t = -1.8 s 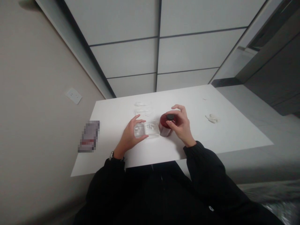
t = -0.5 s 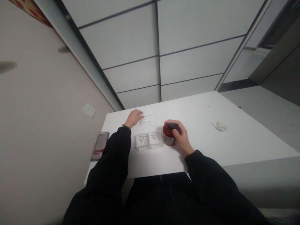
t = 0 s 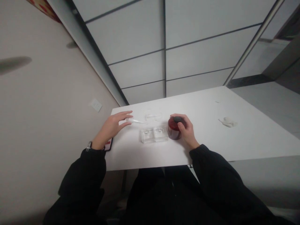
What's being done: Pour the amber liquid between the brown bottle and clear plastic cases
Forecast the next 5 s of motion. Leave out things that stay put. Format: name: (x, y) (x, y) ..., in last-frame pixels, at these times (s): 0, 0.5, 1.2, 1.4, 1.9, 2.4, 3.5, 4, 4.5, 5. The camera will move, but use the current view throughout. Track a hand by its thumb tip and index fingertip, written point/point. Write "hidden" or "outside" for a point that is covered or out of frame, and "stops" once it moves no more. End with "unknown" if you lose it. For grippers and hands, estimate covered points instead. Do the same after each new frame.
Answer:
clear pump head with tube: (134, 121) (137, 130) (145, 131) stops
left hand: (132, 123)/(133, 118) (135, 127)/(141, 124) (153, 137)/(145, 125) (149, 132)/(146, 129) (147, 133)/(146, 127) (148, 132)/(144, 130) (148, 133)/(142, 123) (147, 134)/(142, 123) stops

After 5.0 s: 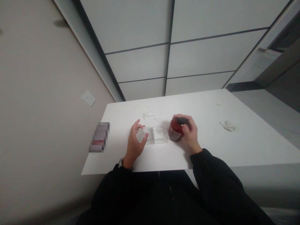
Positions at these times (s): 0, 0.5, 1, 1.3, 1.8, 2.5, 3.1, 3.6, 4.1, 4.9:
left hand: (147, 134)/(139, 120) (146, 134)/(133, 118) (149, 135)/(137, 122) (149, 136)/(148, 129) (152, 138)/(144, 126) (153, 138)/(148, 130) (147, 133)/(145, 128) stops

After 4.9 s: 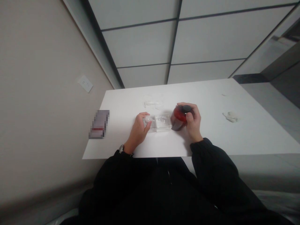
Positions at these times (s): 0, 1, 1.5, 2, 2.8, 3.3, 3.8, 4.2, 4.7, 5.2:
clear pump head with tube: (150, 104) (150, 104) (150, 104) (150, 104) (144, 91) (154, 107) (157, 113) (158, 116) stops
left hand: (150, 121)/(147, 117) (150, 121)/(148, 116) (157, 130)/(151, 108) (145, 122)/(131, 97) (146, 93)/(143, 91) (161, 110)/(157, 107) (160, 114)/(162, 111) (162, 118)/(165, 117) (161, 120)/(169, 109) (162, 123)/(169, 97)

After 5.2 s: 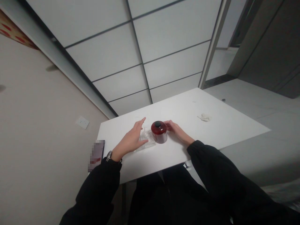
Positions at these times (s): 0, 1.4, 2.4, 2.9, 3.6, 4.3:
left hand: (148, 140)/(147, 118) (146, 137)/(149, 122) (149, 136)/(145, 130) (148, 136)/(145, 134) (147, 136)/(146, 132) (146, 148)/(146, 129)
right hand: (169, 120)/(159, 125) (168, 121)/(160, 125) (167, 122)/(160, 127) (167, 122)/(161, 127) (167, 128)/(159, 123) (159, 144)/(156, 125)

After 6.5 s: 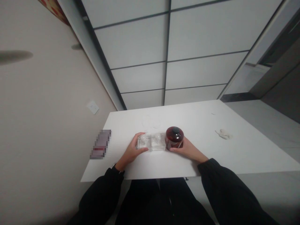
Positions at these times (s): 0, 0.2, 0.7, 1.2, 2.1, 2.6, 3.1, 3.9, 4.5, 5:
clear pump head with tube: (144, 139) (141, 139) (138, 132) (137, 131) (138, 118) (149, 117) (154, 120) stops
left hand: (149, 149)/(144, 135) (144, 145)/(142, 131) (141, 135)/(133, 122) (139, 134)/(131, 121) (137, 119)/(134, 114) (148, 117)/(146, 114) (149, 121)/(150, 116) (158, 140)/(160, 136) (163, 148)/(160, 129) (160, 150)/(161, 128)

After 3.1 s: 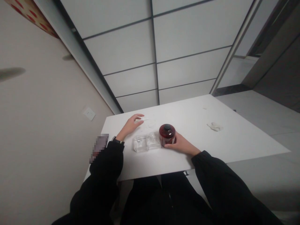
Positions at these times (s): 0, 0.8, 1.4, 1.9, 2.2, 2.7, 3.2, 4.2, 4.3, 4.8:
clear pump head with tube: (152, 138) (150, 137) (150, 137) (150, 137) (150, 137) (150, 137) (150, 138) (149, 138) (149, 137) (146, 129)
left hand: (143, 122)/(144, 117) (152, 139)/(154, 136) (157, 146)/(153, 128) (155, 148)/(154, 127) (155, 148)/(153, 125) (155, 148)/(153, 124) (155, 148)/(152, 123) (154, 141)/(160, 128) (155, 139)/(160, 128) (149, 132)/(153, 122)

